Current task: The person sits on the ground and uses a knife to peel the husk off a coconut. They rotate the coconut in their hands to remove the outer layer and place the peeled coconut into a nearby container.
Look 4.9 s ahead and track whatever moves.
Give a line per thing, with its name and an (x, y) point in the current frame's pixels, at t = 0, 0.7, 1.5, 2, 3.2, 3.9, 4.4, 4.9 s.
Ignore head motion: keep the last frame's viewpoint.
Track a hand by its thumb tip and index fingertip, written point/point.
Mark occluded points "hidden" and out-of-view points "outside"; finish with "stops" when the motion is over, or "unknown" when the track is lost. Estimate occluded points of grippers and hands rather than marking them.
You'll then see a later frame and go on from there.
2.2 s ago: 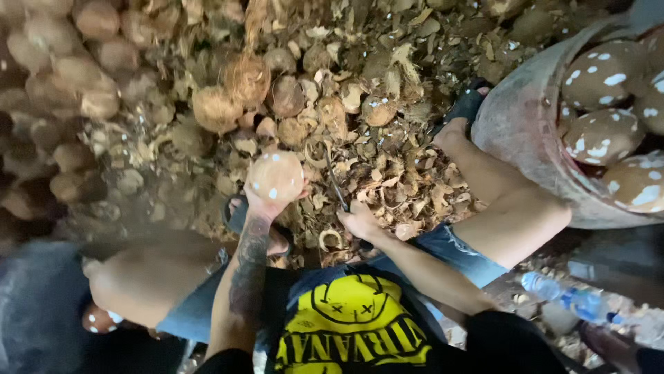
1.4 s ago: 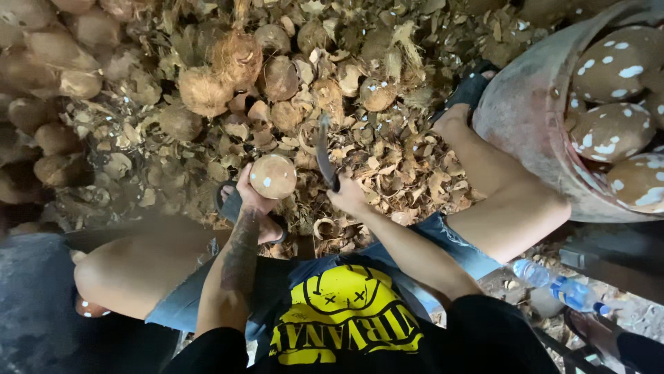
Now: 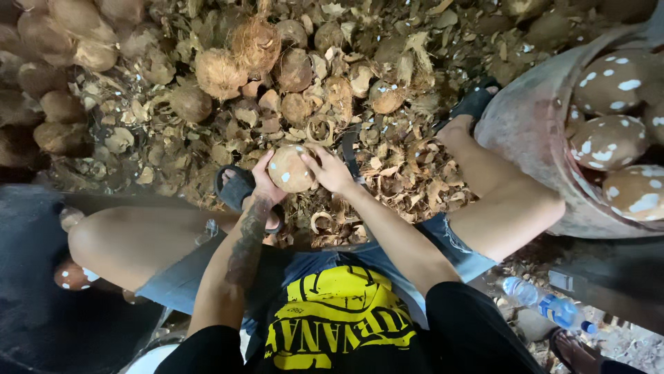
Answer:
peeled coconut with white spots: (293, 168) (295, 164) (290, 166) (236, 150) (145, 222) (151, 218) (144, 219) (177, 209)
left hand: (275, 150)/(293, 150) (277, 155)/(292, 152) (264, 153)/(282, 151) (185, 149)/(197, 135) (71, 262)/(114, 222) (72, 265)/(114, 233) (72, 270)/(101, 244) (74, 219)/(90, 204)
right hand: (298, 160)/(297, 150) (319, 155)/(310, 159) (302, 150)/(300, 155) (208, 152)/(217, 134) (94, 241)/(120, 226) (111, 230)/(123, 217) (124, 231)/(126, 215) (144, 203)/(148, 203)

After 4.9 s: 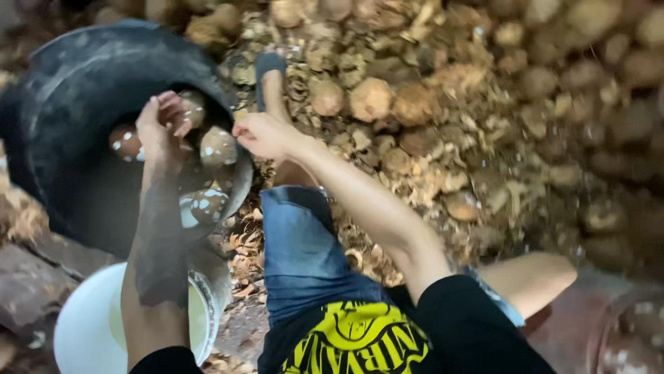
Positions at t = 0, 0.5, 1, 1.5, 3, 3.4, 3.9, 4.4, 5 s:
brown coconut with fibrous husk: (416, 104) (416, 104) (416, 104) (416, 104) (418, 182) (402, 178) (400, 175) (413, 178) (409, 180)
left hand: (151, 89)/(173, 86) (355, 67)/(357, 69) (400, 103)/(398, 105) (426, 104)/(426, 109) (442, 158)/(429, 157) (436, 158)/(424, 157) (423, 152)/(413, 152) (441, 155)/(435, 160) (434, 154)/(410, 158)
right hand: (233, 141)/(231, 140) (426, 135)/(421, 135) (419, 152)/(413, 149) (414, 73)/(447, 62) (463, 190)/(467, 174) (434, 190)/(439, 182) (439, 185)/(440, 177) (456, 173)/(453, 170) (453, 168)/(450, 169)

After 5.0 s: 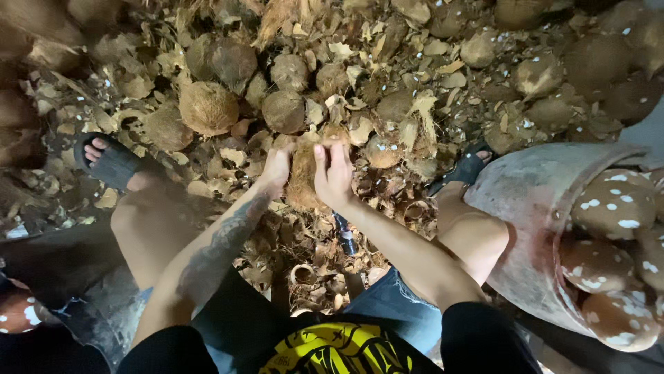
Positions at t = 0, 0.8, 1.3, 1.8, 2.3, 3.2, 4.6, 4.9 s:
brown coconut with fibrous husk: (308, 172) (305, 175) (318, 194) (301, 195) (298, 183) (277, 191) (277, 174) (283, 177)
left hand: (296, 144)/(290, 154) (294, 144)/(316, 145) (324, 187)/(340, 144) (295, 193)/(319, 157) (297, 169)/(285, 147) (278, 162)/(271, 170) (258, 168)/(257, 178) (290, 163)/(274, 161)
right hand: (316, 148)/(317, 149) (389, 95)/(364, 119) (391, 93)/(364, 117) (557, 84)/(505, 92) (480, 100)/(490, 100) (271, 178)/(277, 173) (339, 155)/(319, 173) (289, 156)/(293, 164)

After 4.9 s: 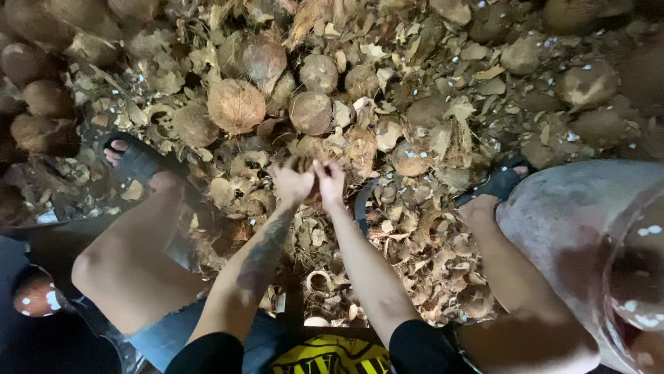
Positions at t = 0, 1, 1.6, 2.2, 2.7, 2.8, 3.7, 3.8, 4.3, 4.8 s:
left hand: (315, 165)/(298, 162) (323, 169)/(275, 167) (316, 168)/(285, 161) (323, 176)/(268, 168) (294, 169)/(265, 171) (338, 197)/(298, 170) (308, 163)/(309, 166) (307, 165)/(308, 165) (307, 163)/(309, 163) (313, 165)/(301, 162)
right hand: (314, 157)/(318, 166) (313, 189)/(315, 185) (305, 206)/(316, 205) (307, 221)/(316, 223) (376, 236)/(369, 249) (417, 185)/(410, 197) (302, 180)/(313, 172) (307, 182)/(316, 180) (309, 173)/(317, 174) (296, 183)/(306, 186)

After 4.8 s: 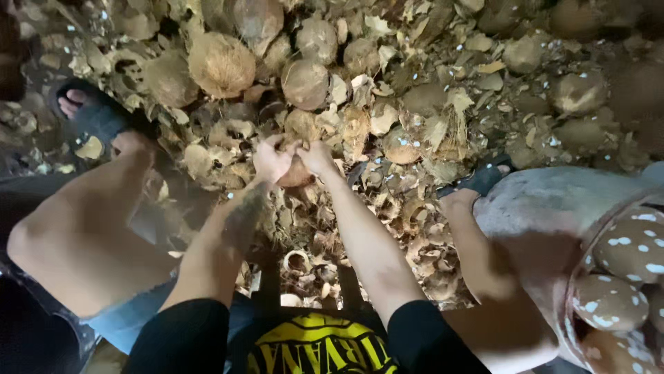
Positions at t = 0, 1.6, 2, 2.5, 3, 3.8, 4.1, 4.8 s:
brown coconut with fibrous husk: (292, 163) (294, 159) (297, 159) (293, 172) (295, 165) (302, 185) (303, 196) (301, 198)
left hand: (305, 140)/(292, 135) (310, 139)/(303, 134) (301, 136)/(295, 136) (290, 148)/(277, 151) (288, 139)/(281, 140) (301, 170)/(299, 156) (295, 173)/(299, 166) (296, 175)/(295, 179)
right hand: (286, 157)/(295, 161) (312, 184)/(319, 181) (310, 219)/(309, 223) (308, 226)/(312, 233) (382, 212)/(382, 211) (310, 169)/(317, 171) (296, 183)/(305, 177) (299, 180)/(303, 179)

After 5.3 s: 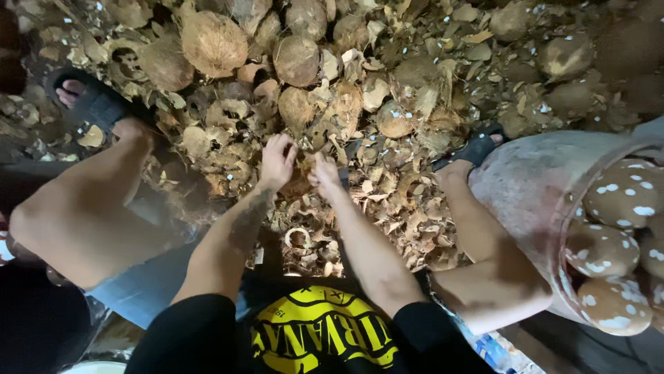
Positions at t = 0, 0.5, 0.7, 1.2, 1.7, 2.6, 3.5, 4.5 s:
brown coconut with fibrous husk: (296, 175) (290, 171) (287, 170) (291, 168) (283, 154) (290, 163) (280, 168) (278, 162)
left hand: (303, 144)/(298, 145) (291, 141)/(285, 145) (289, 140)/(283, 141) (295, 145)/(278, 140) (291, 135)/(274, 136) (302, 189)/(288, 133) (294, 187)/(286, 145) (288, 134)/(279, 134)
right hand: (314, 153)/(314, 163) (283, 174)/(301, 153) (292, 164)/(296, 153) (296, 178)/(306, 168) (319, 226)/(323, 208) (340, 131)/(339, 126) (289, 153)/(292, 157) (294, 187)/(299, 186)

